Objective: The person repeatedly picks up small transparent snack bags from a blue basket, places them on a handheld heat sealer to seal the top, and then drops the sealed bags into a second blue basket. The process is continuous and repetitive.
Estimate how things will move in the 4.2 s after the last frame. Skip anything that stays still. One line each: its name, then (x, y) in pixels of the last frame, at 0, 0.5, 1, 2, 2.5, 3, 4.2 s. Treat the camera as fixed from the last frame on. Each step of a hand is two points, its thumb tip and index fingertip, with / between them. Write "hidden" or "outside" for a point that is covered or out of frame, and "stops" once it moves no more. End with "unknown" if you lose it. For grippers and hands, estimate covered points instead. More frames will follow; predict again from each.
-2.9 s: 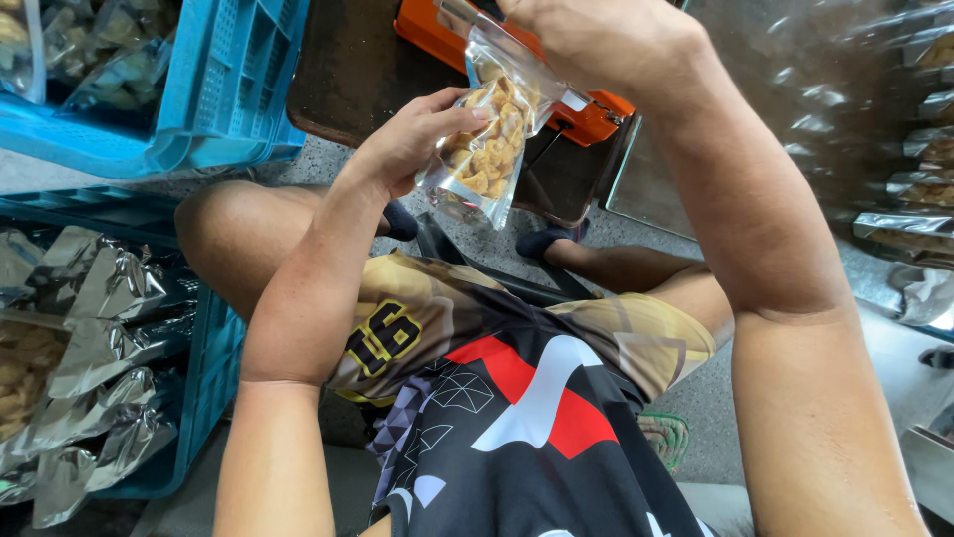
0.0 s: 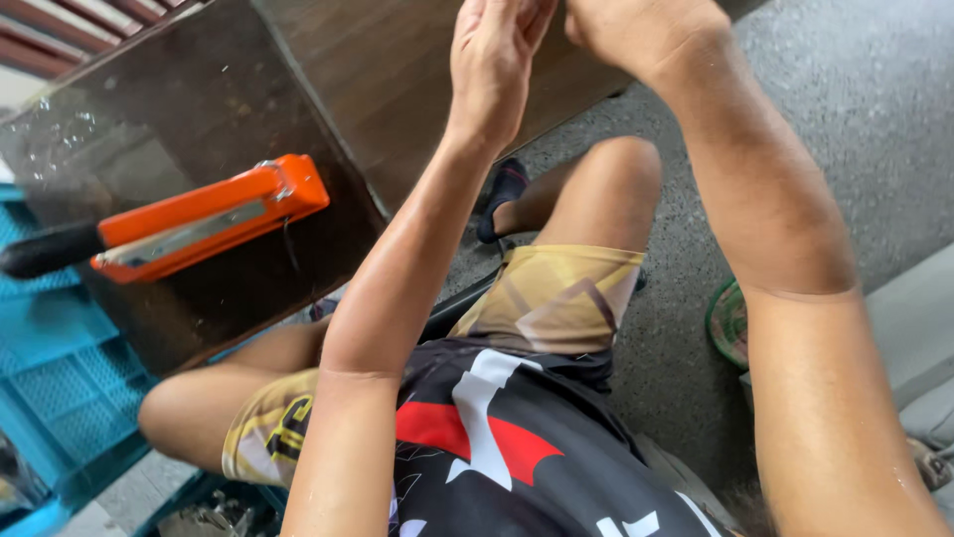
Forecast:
orange heat sealer with black handle: (201, 224) (201, 224) (201, 224) (192, 248) (209, 236) (206, 236) (179, 258)
clear snack bag: hidden hidden (548, 91) (203, 323) (199, 324) (197, 330) (179, 351)
left hand: outside/(522, 10) outside/(617, 7) (547, 145)/(503, 25) (181, 347)/(206, 311) (156, 334)/(200, 307) (152, 336)/(193, 305) (149, 382)/(183, 330)

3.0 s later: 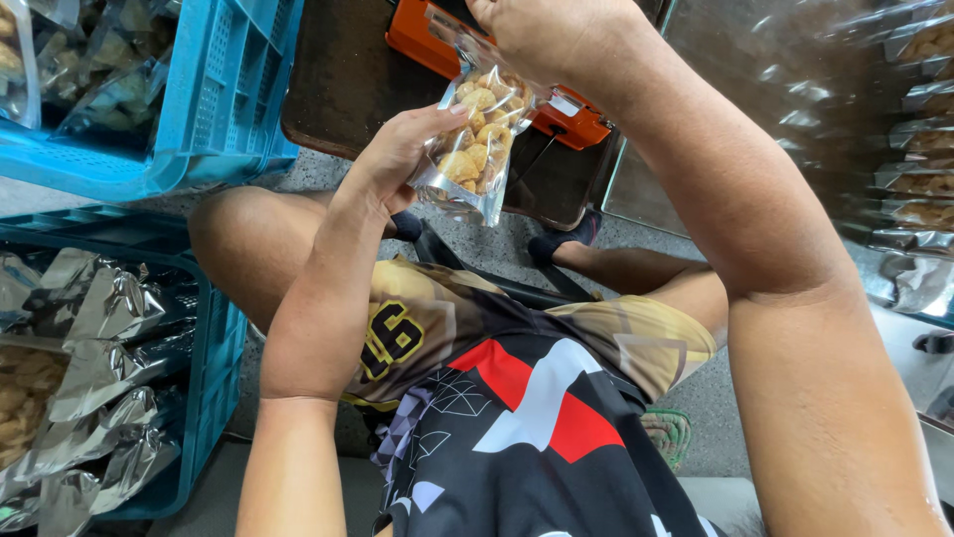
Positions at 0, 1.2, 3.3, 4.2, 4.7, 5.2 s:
orange heat sealer with black handle: (499, 67) (494, 67) (543, 75) (543, 75) (543, 75) (514, 86)
clear snack bag: hidden hidden hidden hidden (632, 245) (489, 158)
left hand: (463, 110)/(483, 115) (442, 145)/(459, 125) (891, 16)/(862, 50) outside (609, 263)/(618, 202) (481, 142)/(497, 145)
right hand: (506, 53)/(494, 5) (558, 63)/outside unknown

